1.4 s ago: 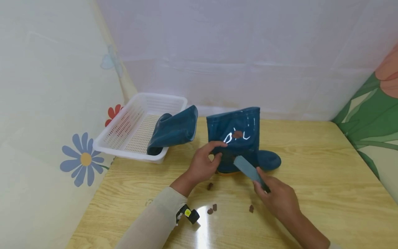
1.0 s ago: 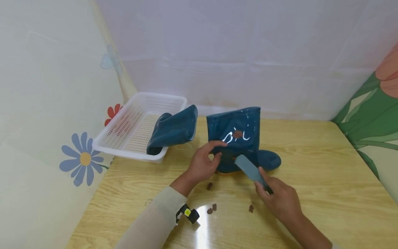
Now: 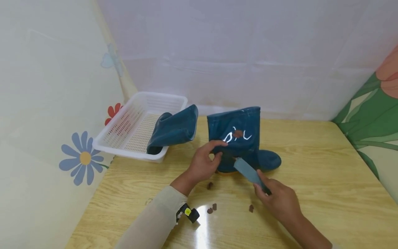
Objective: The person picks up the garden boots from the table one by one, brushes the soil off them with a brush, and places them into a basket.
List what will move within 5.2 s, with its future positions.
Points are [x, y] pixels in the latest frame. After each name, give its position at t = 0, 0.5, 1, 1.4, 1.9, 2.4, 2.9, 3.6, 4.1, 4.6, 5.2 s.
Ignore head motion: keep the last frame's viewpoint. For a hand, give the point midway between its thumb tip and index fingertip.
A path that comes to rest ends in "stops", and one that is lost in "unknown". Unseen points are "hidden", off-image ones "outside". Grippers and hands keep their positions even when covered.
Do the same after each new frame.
light blue brush: [251, 174] [251, 174] [251, 174] [252, 173] [251, 177] [250, 176] [250, 174] [247, 178] [250, 174] [253, 166] [258, 155]
right hand: [249, 178] [249, 178] [249, 177] [250, 176] [249, 179] [248, 180] [248, 177] [245, 180] [249, 178] [252, 170] [258, 161]

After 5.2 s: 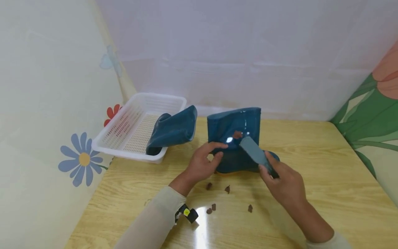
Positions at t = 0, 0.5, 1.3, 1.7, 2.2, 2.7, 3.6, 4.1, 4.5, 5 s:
light blue brush: [257, 155] [257, 147] [254, 145] [252, 149] [251, 148] [251, 143] [252, 149] [251, 146] [257, 146] [254, 151]
right hand: [257, 161] [256, 152] [253, 151] [252, 154] [251, 152] [252, 150] [252, 154] [251, 151] [255, 153] [253, 156]

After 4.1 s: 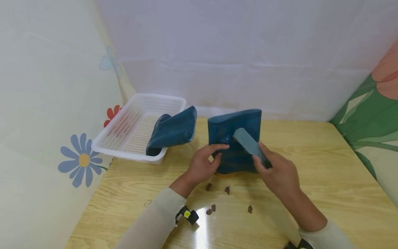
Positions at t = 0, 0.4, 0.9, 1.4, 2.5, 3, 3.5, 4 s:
light blue brush: [251, 146] [256, 147] [254, 152] [252, 148] [256, 148] [258, 154] [256, 151] [261, 150]
right hand: [251, 151] [255, 153] [253, 156] [252, 154] [256, 154] [258, 158] [256, 156] [261, 156]

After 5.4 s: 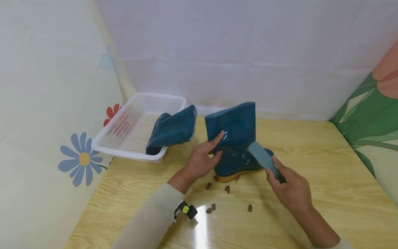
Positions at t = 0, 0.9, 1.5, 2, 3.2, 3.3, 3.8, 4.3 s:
dark teal rubber boot: [236, 142] [236, 136] [235, 134] [234, 131] [229, 119] [228, 117] [220, 104] [211, 91]
light blue brush: [265, 160] [228, 188] [226, 186] [224, 187] [249, 182] [250, 181] [256, 177] [256, 176]
left hand: [216, 142] [217, 140] [216, 139] [214, 138] [207, 123] [206, 121] [196, 107] [188, 93]
right hand: [264, 165] [227, 191] [225, 188] [221, 188] [248, 184] [249, 183] [254, 180] [254, 180]

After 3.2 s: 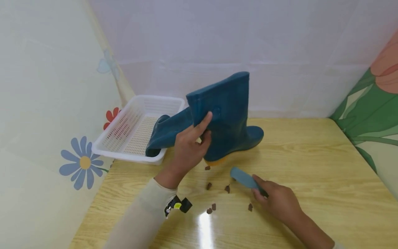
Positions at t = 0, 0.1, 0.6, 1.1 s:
dark teal rubber boot: [225, 120] [223, 118] [215, 105] [206, 93]
light blue brush: [248, 181] [249, 180] [255, 176] [255, 175]
left hand: [203, 124] [201, 122] [191, 108] [183, 95]

